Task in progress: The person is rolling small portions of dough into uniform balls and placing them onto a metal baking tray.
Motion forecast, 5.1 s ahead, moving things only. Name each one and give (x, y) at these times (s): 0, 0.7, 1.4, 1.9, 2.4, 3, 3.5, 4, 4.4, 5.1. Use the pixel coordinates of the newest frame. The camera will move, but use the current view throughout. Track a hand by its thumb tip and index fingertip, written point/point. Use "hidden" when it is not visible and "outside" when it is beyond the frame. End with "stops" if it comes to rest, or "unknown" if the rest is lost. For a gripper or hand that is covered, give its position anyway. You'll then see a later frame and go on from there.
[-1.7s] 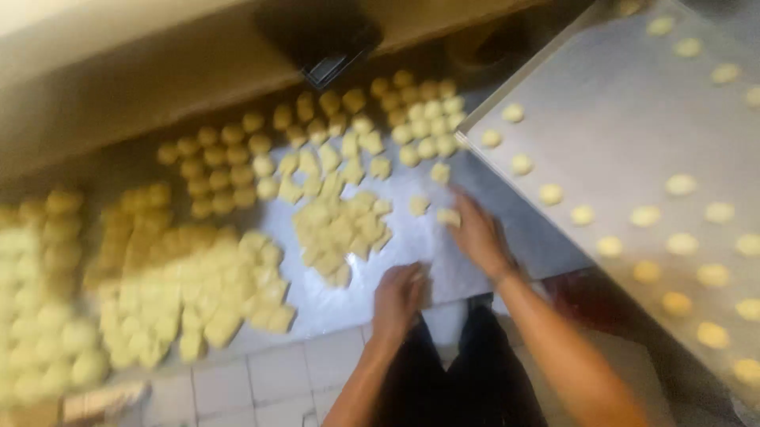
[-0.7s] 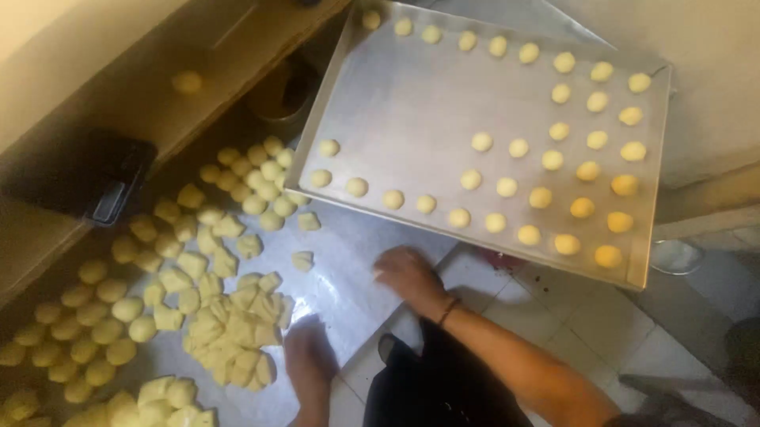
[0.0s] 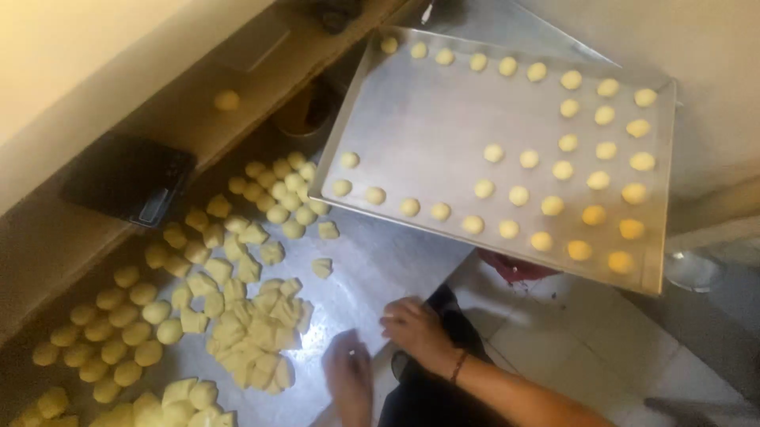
small yellow dough ball: (392, 320) (385, 297) (404, 283) (390, 297) (390, 300) (394, 286) (394, 286) (387, 295) (428, 267) (525, 119)
small yellow dough ball: hidden hidden hidden hidden hidden hidden hidden (363, 308) (369, 273) (492, 115)
left hand: (354, 341)/(349, 333) (347, 335)/(342, 321) (347, 327)/(343, 315) (357, 332)/(354, 314) (352, 321)/(349, 312) (350, 322)/(343, 308) (352, 318)/(350, 307) (378, 316)/(344, 298) (379, 276)/(348, 247) (491, 125)/(494, 67)
right hand: (389, 327)/(383, 318) (384, 307)/(382, 298) (398, 294)/(394, 288) (389, 301)/(385, 287) (386, 299)/(381, 284) (391, 289)/(387, 263) (388, 295)/(382, 278) (384, 307)/(378, 271) (426, 277)/(430, 242) (517, 136)/(525, 83)

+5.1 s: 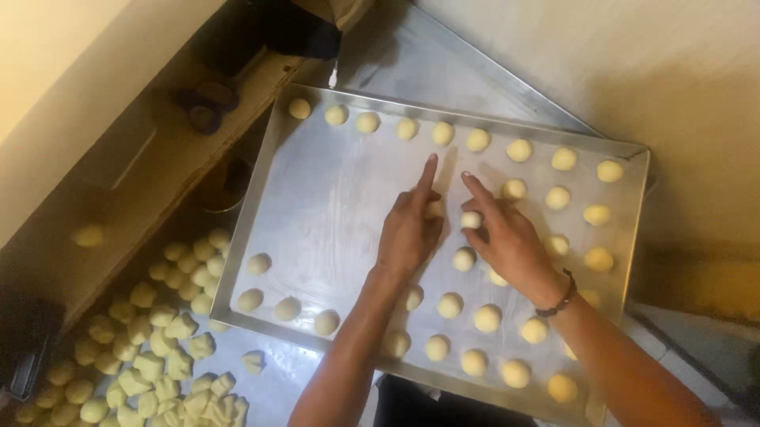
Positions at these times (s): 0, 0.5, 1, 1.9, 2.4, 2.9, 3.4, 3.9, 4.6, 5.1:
small yellow dough piece: (218, 324) (218, 324) (218, 324) (336, 416) outside (356, 425) outside outside (341, 424) outside
left hand: (435, 220)/(428, 156) (435, 216)/(437, 167) (313, 394)/(309, 382) outside (319, 421)/(318, 405) (304, 418)/(310, 406) (308, 424)/(306, 407) (313, 412)/(313, 396) (313, 426)/(309, 405) (317, 412)/(320, 399)
right hand: (468, 232)/(468, 174) (485, 224)/(489, 180) (409, 379)/(407, 362) (366, 397)/(362, 386) (353, 404)/(347, 398) (366, 386)/(360, 382) (353, 422)/(347, 414) (362, 388)/(357, 378) (361, 395)/(354, 380) (344, 409)/(340, 404)

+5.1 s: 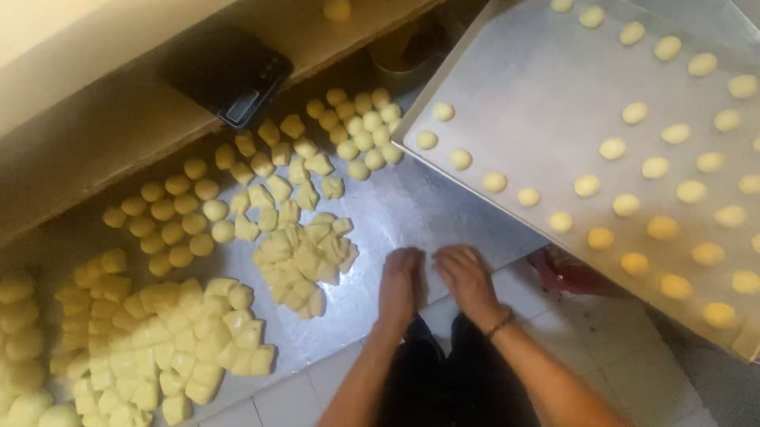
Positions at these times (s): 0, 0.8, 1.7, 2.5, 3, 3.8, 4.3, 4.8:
small yellow dough piece: hidden hidden hidden hidden (536, 169) (653, 77) (663, 65) (663, 65)
small yellow dough piece: (442, 262) (457, 253) (455, 252) (438, 261) (654, 162) (691, 94) (703, 83) (703, 83)
left hand: (405, 261)/(412, 252) (401, 258)/(403, 246) (401, 257)/(404, 245) (421, 271)/(407, 241) (537, 184)/(526, 124) (642, 98)/(672, 29) (561, 72)/(565, 17) (371, 242)/(357, 227)
right hand: (443, 262)/(443, 254) (449, 254)/(450, 236) (444, 253)/(450, 229) (431, 273)/(436, 238) (632, 180)/(697, 122) (669, 110)/(718, 40) (691, 128)/(718, 66) (458, 174)/(442, 130)

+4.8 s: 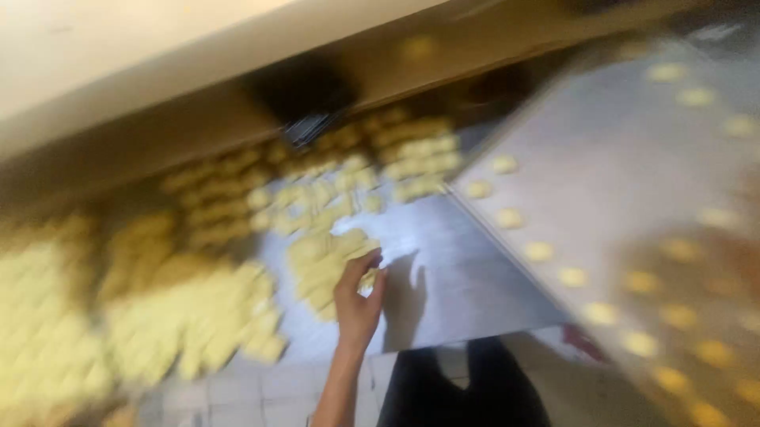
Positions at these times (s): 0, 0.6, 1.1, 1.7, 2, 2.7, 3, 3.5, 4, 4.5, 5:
small yellow dough piece: hidden hidden (452, 282) (448, 271) (433, 268) (421, 270) (433, 263) (473, 276) (457, 270) (442, 352) (468, 291)
small yellow dough piece: hidden hidden hidden hidden (449, 295) (396, 285) (383, 297) (404, 281) (428, 264) (346, 308) hidden
irregular yellow dough piece: hidden hidden (493, 296) (475, 280) (451, 270) (392, 256) stops
left hand: (379, 270)/(370, 252) (312, 240)/(303, 215) (364, 327)/(363, 315) (471, 319)/(461, 275) (427, 281)/(424, 249) (381, 266)/(391, 258) (394, 309)/(379, 285) (425, 251)/(422, 235) (436, 270)/(431, 241) (370, 324)/(372, 315) (369, 331)/(363, 318)
right hand: (482, 228)/(477, 181) (372, 242)/(372, 211) (503, 302)/(518, 274) (478, 280)/(493, 254) (457, 269)/(472, 241) (434, 242)/(435, 228) (433, 271)/(432, 248) (481, 273)/(474, 267) (470, 271)/(463, 258) (439, 353)/(430, 345) (461, 297)/(463, 286)

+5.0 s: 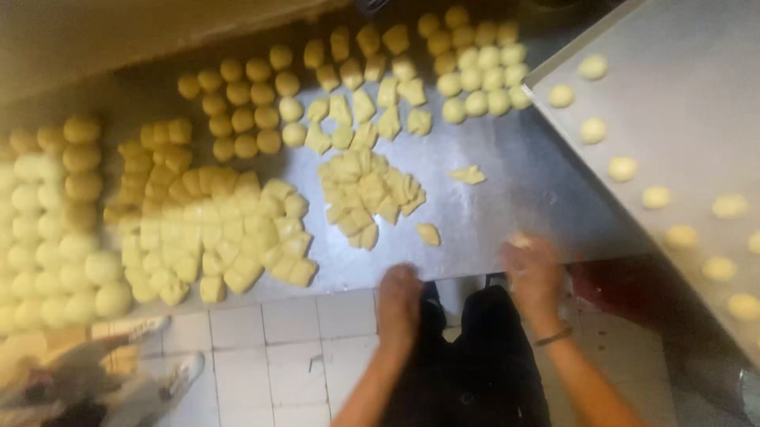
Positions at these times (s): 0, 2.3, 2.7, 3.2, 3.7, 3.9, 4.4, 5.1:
small yellow dough piece: (520, 242) (511, 277) (506, 265) (500, 261) (493, 245) (485, 251) (508, 245) (481, 252)
left hand: (411, 278)/(406, 264) (413, 306)/(415, 299) (409, 272)/(407, 260) (412, 264)/(412, 252) (408, 260)/(409, 247) (416, 261)/(417, 251) (413, 267)/(413, 249) (423, 264)/(424, 248)
right hand: (512, 248)/(515, 238) (502, 284)/(503, 275) (506, 259)/(510, 245) (488, 262)/(488, 251) (490, 248)/(493, 231) (482, 249)/(487, 231) (484, 253)/(501, 228) (473, 253)/(485, 229)

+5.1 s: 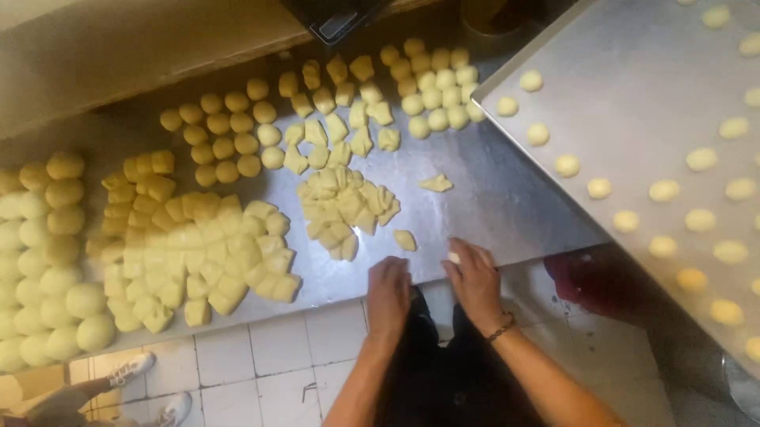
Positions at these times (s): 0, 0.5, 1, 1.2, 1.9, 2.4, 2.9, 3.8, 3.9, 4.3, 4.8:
small yellow dough piece: (454, 257) (465, 246) (442, 261) (457, 255) (644, 181) (620, 177) (629, 176) (624, 173) stops
small yellow dough piece: hidden hidden hidden (401, 266) (582, 165) (591, 154) stops
irregular yellow dough piece: (437, 183) (437, 183) (437, 183) (437, 183) (437, 183) (437, 183) (437, 183) (437, 183) (437, 183) (437, 183) (475, 216)
oblong yellow dough piece: (405, 240) (405, 240) (405, 240) (405, 240) (405, 240) (405, 240) (400, 241) (393, 244) (391, 247) (399, 263) (411, 262)
left hand: (402, 275)/(401, 259) (395, 271)/(391, 258) (408, 276)/(403, 259) (412, 276)/(391, 248) (577, 181)/(584, 123) (573, 174)/(618, 113) (461, 210)/(445, 161) (386, 269)/(382, 247) (385, 269)/(380, 248) (412, 272)/(395, 250) (412, 270)/(413, 252)
right hand: (447, 259)/(455, 235) (451, 257)/(458, 230) (438, 264)/(445, 235) (439, 267)/(453, 229) (615, 199)/(670, 145) (610, 193)/(645, 134) (624, 189)/(623, 123) (624, 172)/(626, 106) (620, 181)/(615, 120) (554, 195)/(559, 145) (468, 226)/(467, 214)

